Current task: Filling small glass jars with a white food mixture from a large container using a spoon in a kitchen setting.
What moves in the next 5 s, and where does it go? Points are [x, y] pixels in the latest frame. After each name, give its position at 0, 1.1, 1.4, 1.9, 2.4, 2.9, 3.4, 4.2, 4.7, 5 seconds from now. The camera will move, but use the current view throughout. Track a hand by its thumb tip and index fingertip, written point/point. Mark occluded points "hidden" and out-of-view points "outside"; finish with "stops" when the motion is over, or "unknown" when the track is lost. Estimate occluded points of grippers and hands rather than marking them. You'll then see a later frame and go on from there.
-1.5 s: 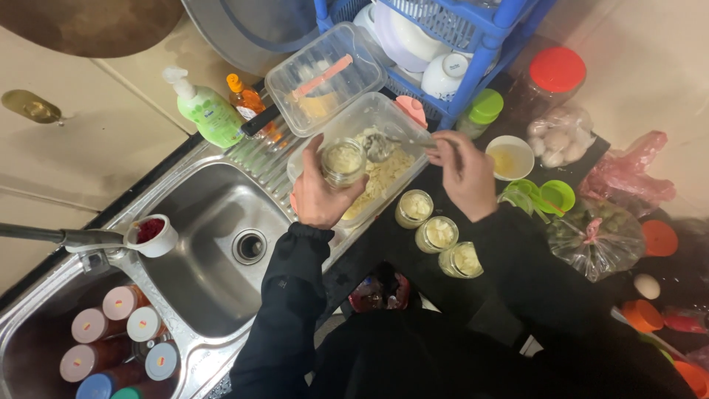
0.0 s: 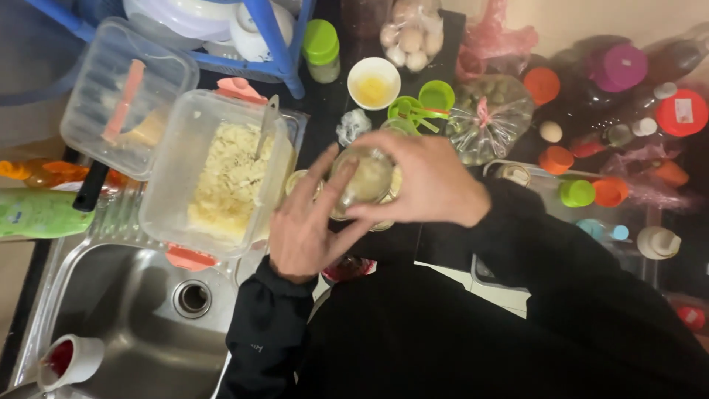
small glass jar: [363, 181] [353, 164] stops
small glass jar: [399, 131] [392, 139] [390, 138] [296, 199] [215, 392] [161, 359] [147, 266] [163, 210] [135, 233] [126, 247]
long metal spoon: [266, 127] [266, 127] [266, 127] [266, 127] [266, 132] [239, 194] [234, 120] [204, 172] [247, 140] [245, 188]
left hand: [372, 214]/[349, 161] [239, 252]/[226, 257] [262, 243]/[207, 236] [336, 225]/[259, 188] [259, 367]/[200, 370] [216, 327]/[142, 335] [202, 253]/[125, 242] [209, 202]/[149, 192] [191, 213]/[110, 199] [185, 226]/[97, 215]
right hand: [349, 216]/[350, 147] [384, 157]/[379, 115] [383, 157]/[386, 118] [294, 230]/[287, 158] [257, 115]/[271, 100] [212, 186]/[217, 191] [242, 84]/[233, 91] [249, 233]/[231, 217] [244, 156]/[233, 154] [226, 189]/[224, 187]

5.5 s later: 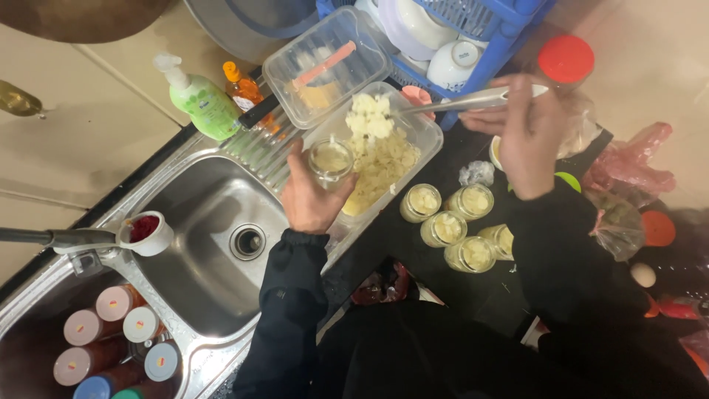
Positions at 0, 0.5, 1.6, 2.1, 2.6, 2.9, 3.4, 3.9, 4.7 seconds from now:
small glass jar: [330, 163] [345, 153] [334, 154] [331, 157] [313, 163] [323, 162] [341, 156] [343, 163] [443, 186]
long metal spoon: [445, 106] [405, 152] [424, 115] [421, 124] [402, 157] [439, 111] [413, 130] [443, 140] [443, 140]
left hand: [355, 177]/[299, 139] [371, 170]/[314, 132] [357, 172]/[302, 128] [361, 171]/[306, 128] [342, 173]/[294, 133] [350, 171]/[306, 131] [366, 168]/[319, 123] [372, 177]/[327, 125] [457, 219]/[423, 147]
right hand: [528, 84]/[498, 84] [469, 223]/[453, 201] [506, 128]/[485, 117] [468, 158]/[456, 150] [435, 135]/[425, 135] [511, 101]/[491, 95] [491, 166]/[473, 155] [419, 140]/[443, 111] [437, 209]/[442, 190]

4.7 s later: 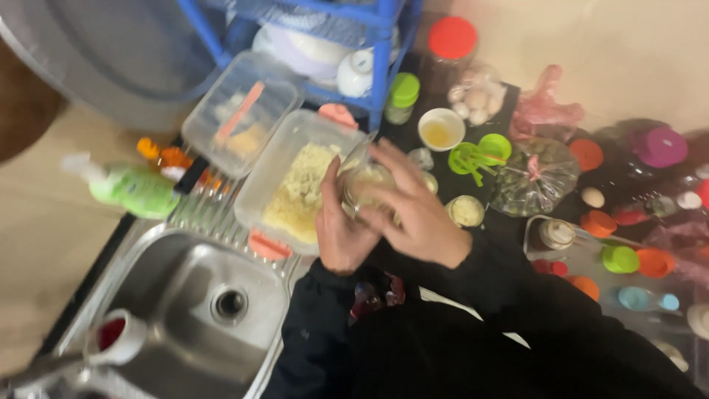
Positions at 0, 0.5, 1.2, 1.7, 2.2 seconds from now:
small glass jar: [364, 188] hidden hidden [542, 254] [510, 202]

